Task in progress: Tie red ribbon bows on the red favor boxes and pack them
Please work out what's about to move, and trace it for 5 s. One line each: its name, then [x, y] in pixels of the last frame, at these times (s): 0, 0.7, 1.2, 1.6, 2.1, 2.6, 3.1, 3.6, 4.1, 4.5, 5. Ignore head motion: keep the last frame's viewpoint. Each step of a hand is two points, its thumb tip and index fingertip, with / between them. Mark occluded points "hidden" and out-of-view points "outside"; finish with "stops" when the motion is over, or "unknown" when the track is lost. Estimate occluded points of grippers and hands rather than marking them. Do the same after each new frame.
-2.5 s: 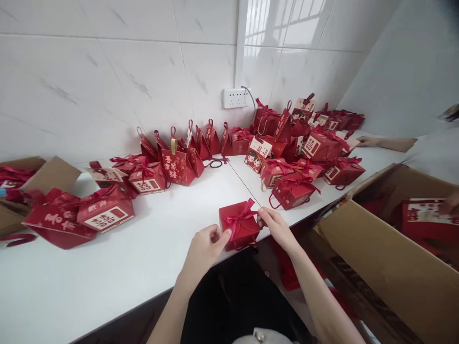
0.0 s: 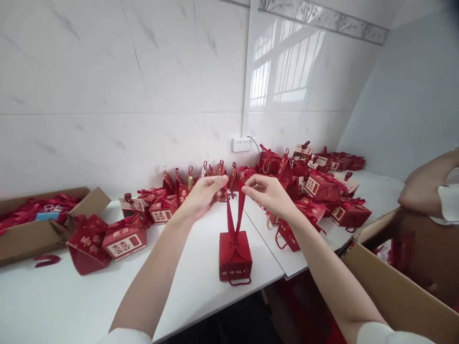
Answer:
red favor box with ribbon bow and cord handles: [235, 256] [233, 256] [234, 257] [237, 258] [238, 258] [239, 258] [242, 261] [244, 264] [243, 268] stops
left hand: [232, 175]/[220, 192] [189, 187]/[182, 196] [164, 239]/[157, 245] [164, 247]/[157, 251] [228, 250]/[219, 260] [226, 248]/[217, 260] [228, 253]/[219, 263] [232, 256]/[227, 264] [227, 262]/[229, 256] [221, 258]/[227, 260] [232, 251]/[221, 255]
right hand: [242, 189]/[245, 193] [278, 215]/[284, 219] [305, 228]/[313, 236] [307, 248]/[319, 257] [249, 254]/[261, 268] [253, 244]/[263, 257] [258, 249]/[266, 256] [258, 250]/[259, 256] [240, 246]/[231, 244] [240, 248]/[239, 242] [240, 247]/[235, 246]

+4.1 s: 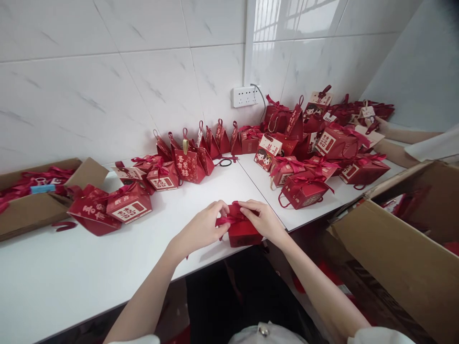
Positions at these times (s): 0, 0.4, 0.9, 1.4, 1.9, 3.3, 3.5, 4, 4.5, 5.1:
left hand: [227, 223]/[229, 217] [221, 219]/[228, 221] [232, 213]/[221, 217] [236, 201]/[236, 210] [236, 200]/[235, 203] [238, 210]/[243, 222] [231, 214]/[235, 216] [230, 228]/[231, 231] [226, 226]/[228, 232] [227, 223]/[225, 239]
right hand: [241, 208]/[231, 207] [240, 209]/[239, 204] [241, 209]/[235, 208] [242, 211]/[235, 211] [243, 209]/[239, 210] [248, 218]/[245, 221] [252, 218]/[246, 221] [266, 224]/[253, 225] [269, 222]/[260, 223] [256, 216]/[268, 232]

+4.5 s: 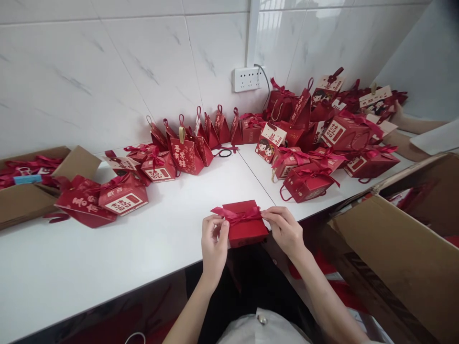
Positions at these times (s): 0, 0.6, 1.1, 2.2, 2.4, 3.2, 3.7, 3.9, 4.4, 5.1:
left hand: [225, 221]/[227, 227] [227, 218]/[224, 234] [225, 219]/[224, 232] [226, 217]/[224, 232] [227, 218]/[226, 232] [230, 228]/[248, 218] [231, 227]/[248, 216] [231, 226]/[248, 216] [231, 226]/[247, 216] [231, 219]/[226, 234]
right hand: [271, 217]/[261, 218] [257, 210]/[269, 227] [263, 207]/[265, 219] [265, 185]/[267, 192] [222, 212]/[225, 207] [227, 197]/[230, 201] [261, 223]/[263, 220] [265, 217]/[259, 219] [262, 219]/[257, 214] [261, 211]/[263, 212]

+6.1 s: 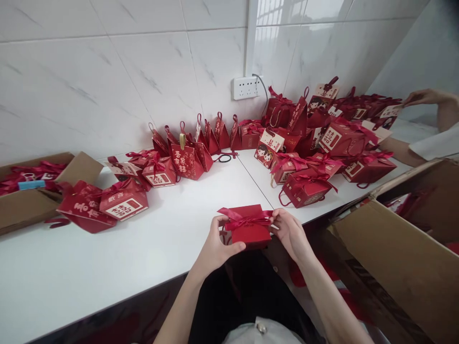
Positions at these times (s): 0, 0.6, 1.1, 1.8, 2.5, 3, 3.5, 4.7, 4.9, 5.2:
red favor box with ribbon bow and cord handles: [247, 226] [235, 232] [230, 230] [229, 226] [227, 226] stops
left hand: [244, 242]/[230, 220] [225, 232]/[216, 215] [208, 212]/[204, 213] [238, 248]/[237, 262] [216, 215]/[220, 207] [216, 217]/[217, 219] [214, 215]/[209, 222] [216, 211]/[215, 216] [216, 211]/[215, 216] [214, 209]/[217, 210]
right hand: [278, 209]/[275, 217] [258, 235]/[256, 209] [249, 245]/[254, 221] [236, 245]/[245, 204] [247, 229]/[248, 238] [235, 236]/[240, 249] [235, 246]/[246, 264] [213, 249]/[206, 233] [221, 243]/[209, 237] [227, 245]/[217, 248]

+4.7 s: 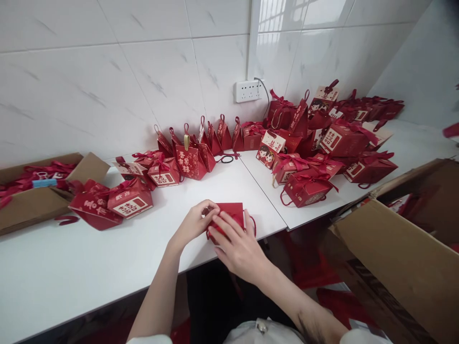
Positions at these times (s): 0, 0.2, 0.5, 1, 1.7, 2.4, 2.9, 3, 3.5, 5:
red favor box with ribbon bow and cord handles: [228, 222] [228, 222] [228, 222] [228, 224] [231, 225] [230, 225] [228, 225] [228, 225] [229, 225] [349, 224]
left hand: [220, 208]/[218, 214] [219, 209]/[219, 214] [217, 207]/[220, 208] [225, 218]/[231, 220] [226, 221]/[234, 221] [233, 226]/[234, 221] [212, 213]/[211, 219] [214, 216]/[214, 211] [214, 211]/[212, 213] unknown
right hand: [216, 245]/[209, 229] [224, 240]/[212, 234] [230, 242]/[220, 244] [247, 231]/[249, 246] [227, 244]/[219, 261] [239, 213]/[244, 222] [241, 209]/[247, 220] [242, 209]/[248, 221] [243, 207]/[250, 222] [354, 245]/[387, 200]

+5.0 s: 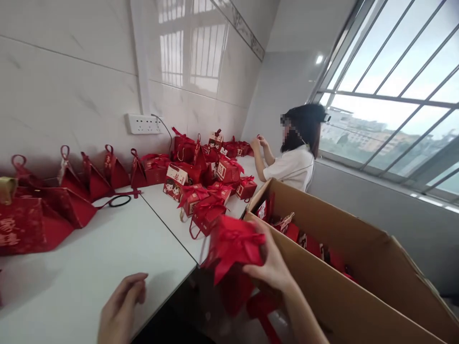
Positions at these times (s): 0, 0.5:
red favor box with ribbon bow and cord handles: [235, 248] [346, 225]
right hand: [239, 268]/[251, 219] [340, 224]/[369, 210]

